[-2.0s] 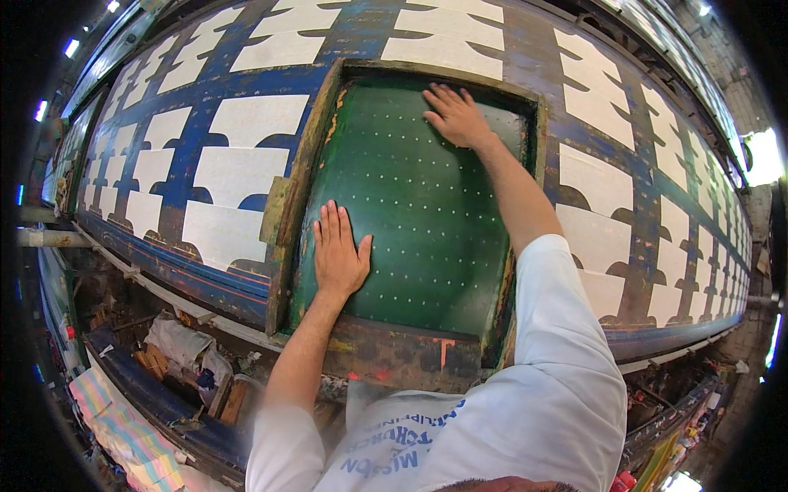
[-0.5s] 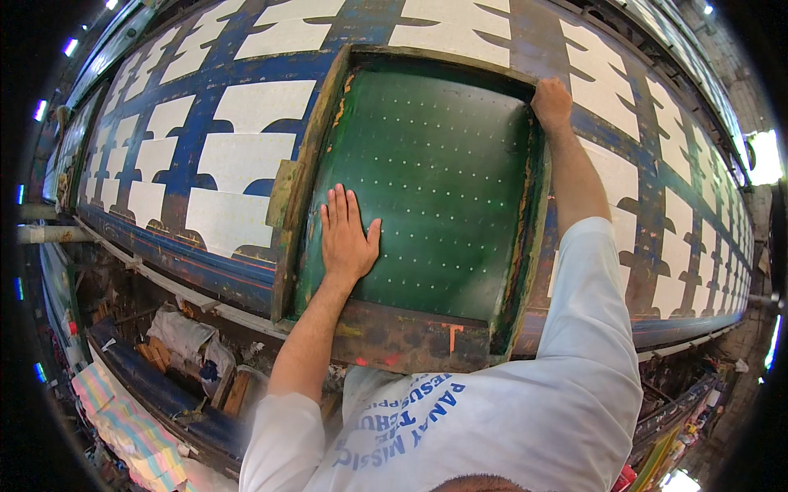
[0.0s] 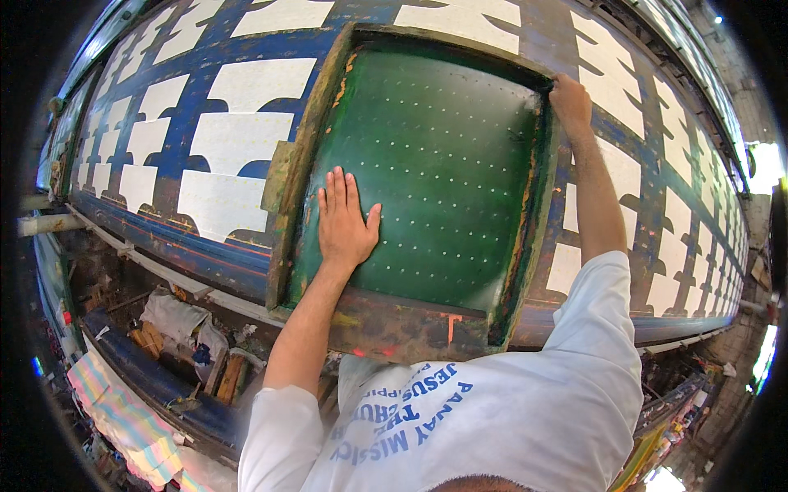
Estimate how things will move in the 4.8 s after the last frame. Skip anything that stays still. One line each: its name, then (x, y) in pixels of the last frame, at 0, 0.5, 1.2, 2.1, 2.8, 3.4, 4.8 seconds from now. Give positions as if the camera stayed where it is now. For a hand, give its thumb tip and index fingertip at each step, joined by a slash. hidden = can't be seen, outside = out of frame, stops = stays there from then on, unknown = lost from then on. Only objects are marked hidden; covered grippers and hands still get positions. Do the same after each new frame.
paint-stained wooden squeegee: (408, 330) (408, 330) (408, 330) (408, 330) (404, 304) (509, 324) (545, 307)
right hand: (555, 87)/(556, 81) (434, 106)/(446, 81) (359, 175)/(368, 143) (311, 274)/(325, 244) (418, 343)/(407, 322) (518, 376)/(527, 360) (539, 378)/(549, 366)

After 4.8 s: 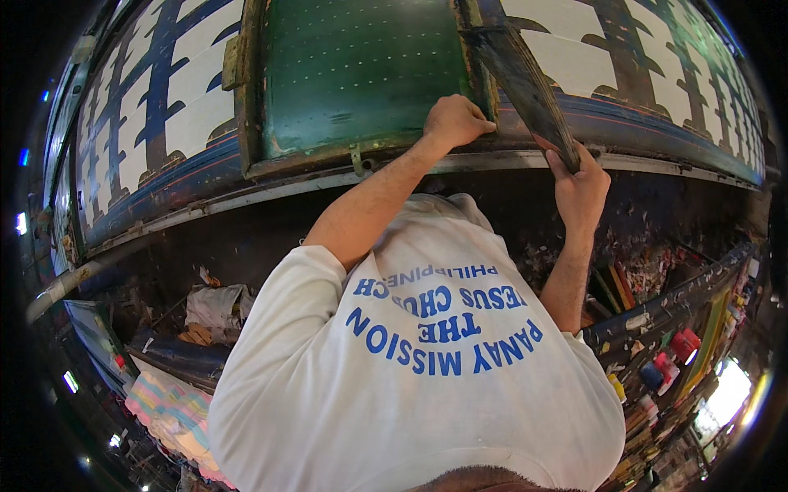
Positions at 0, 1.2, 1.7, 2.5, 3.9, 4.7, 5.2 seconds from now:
paint-stained wooden squeegee: (527, 89) (541, 100) (540, 98) (540, 96) (441, 52) (417, 45) (477, 66)
left hand: (490, 127)/(481, 124) (486, 123)/(480, 120) (482, 123)/(478, 121) (493, 187)/(484, 177) (281, 259)/(276, 250) (338, 168)/(305, 148) (442, 166)/(419, 145)
right hand: (552, 153)/(556, 135) (560, 160)/(567, 145) (561, 157)/(565, 142) (561, 150)/(571, 137) (485, 108)/(496, 89) (464, 105)/(478, 81) (512, 137)/(524, 116)

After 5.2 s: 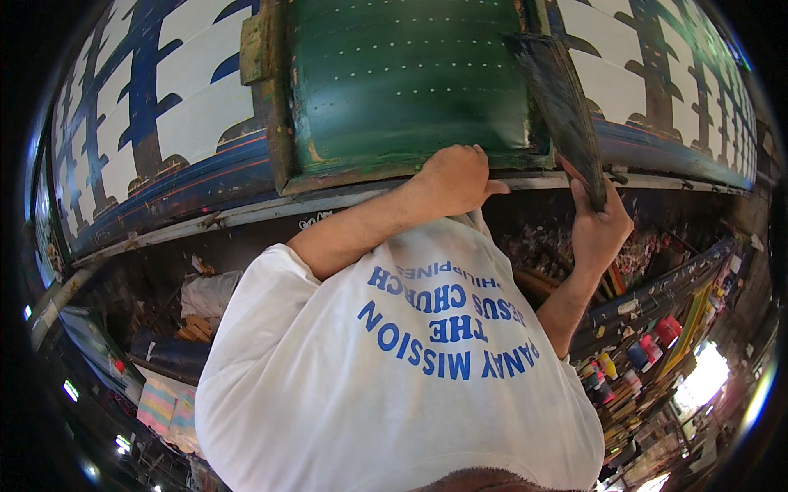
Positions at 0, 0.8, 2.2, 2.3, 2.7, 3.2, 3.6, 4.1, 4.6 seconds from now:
paint-stained wooden squeegee: (564, 111) (598, 121) (548, 89) (532, 82) (484, 70) (570, 97) (574, 101) (495, 73) (399, 126)
left hand: (500, 188)/(472, 160) (527, 169)/(538, 162) (395, 148)/(396, 138) (369, 154)/(372, 133) (357, 162)/(356, 146) (376, 164)/(368, 155) (395, 180)/(401, 160) (351, 194)/(353, 163) (286, 152)/(283, 138)
right hand: (579, 182)/(592, 164) (608, 187)/(621, 173) (579, 160)/(589, 140) (568, 156)/(579, 134) (533, 139)/(546, 113) (583, 164)/(597, 148) (585, 167)/(598, 152) (539, 131)/(543, 105) (475, 142)/(449, 115)

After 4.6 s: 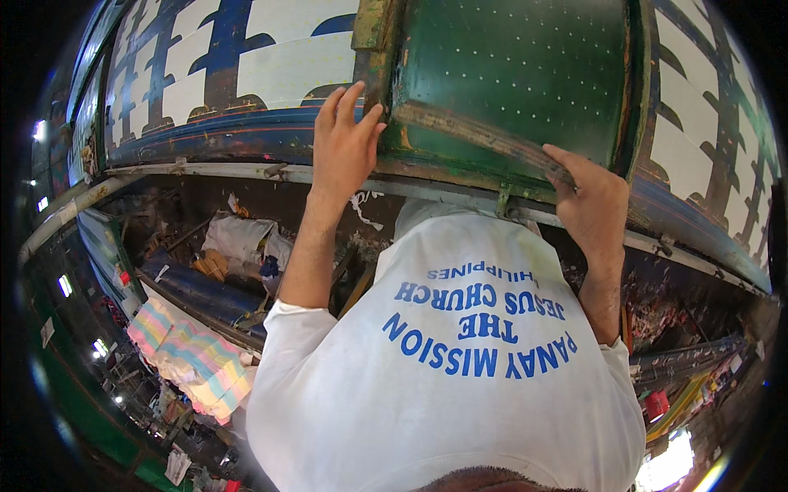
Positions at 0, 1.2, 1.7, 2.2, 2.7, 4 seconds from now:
paint-stained wooden squeegee: (499, 141) (488, 184) (492, 184) (498, 187) (479, 182) (479, 182)
left hand: (379, 128)/(379, 114) (389, 128)/(383, 116) (377, 119)/(376, 103) (381, 110)/(382, 99) (335, 173)/(339, 177) (341, 152)/(342, 155)
right hand: (563, 180)/(550, 148) (523, 208)/(512, 179) (498, 215)/(515, 184) (517, 208)/(529, 182) (478, 142)/(475, 129) (419, 99)/(421, 97)

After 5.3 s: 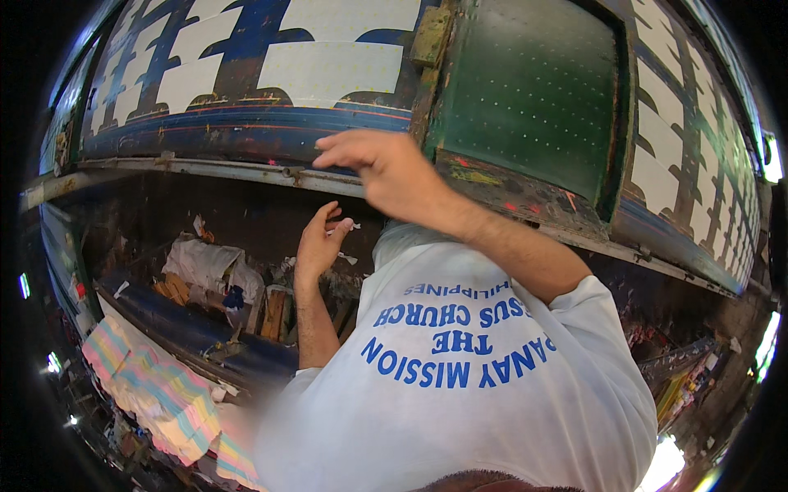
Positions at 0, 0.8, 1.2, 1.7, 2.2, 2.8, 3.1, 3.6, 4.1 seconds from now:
left hand: (347, 222)/(340, 205) (320, 285)/(341, 249) (380, 128)/(371, 111) (404, 71)/(399, 67) (344, 158)/(347, 158) (342, 245)/(334, 240) (334, 222)/(332, 221) (291, 230)/(286, 232) (322, 290)/(318, 253)
right hand: (359, 165)/(325, 159) (340, 312)/(298, 289) (417, 248)/(407, 231) (489, 174)/(486, 158) (468, 43)/(462, 38) (445, 37)/(448, 44) (441, 50)/(440, 66) (360, 266)/(358, 257) (356, 279)/(338, 252)

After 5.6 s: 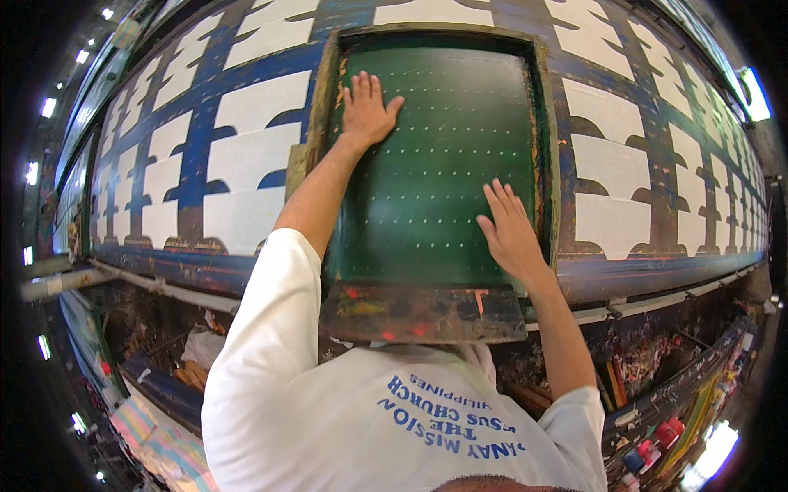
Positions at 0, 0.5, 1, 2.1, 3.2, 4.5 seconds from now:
left hand: (400, 101)/(372, 77) (458, 100)/(446, 71) (399, 71)/(375, 49) (479, 266)/(503, 243) (544, 367)/(538, 355) (500, 368)/(500, 356)
right hand: (482, 217)/(488, 189) (469, 73)/(484, 53) (487, 80)/(509, 63) (517, 262)/(507, 253) (547, 247)/(547, 240) (539, 263)/(549, 247)

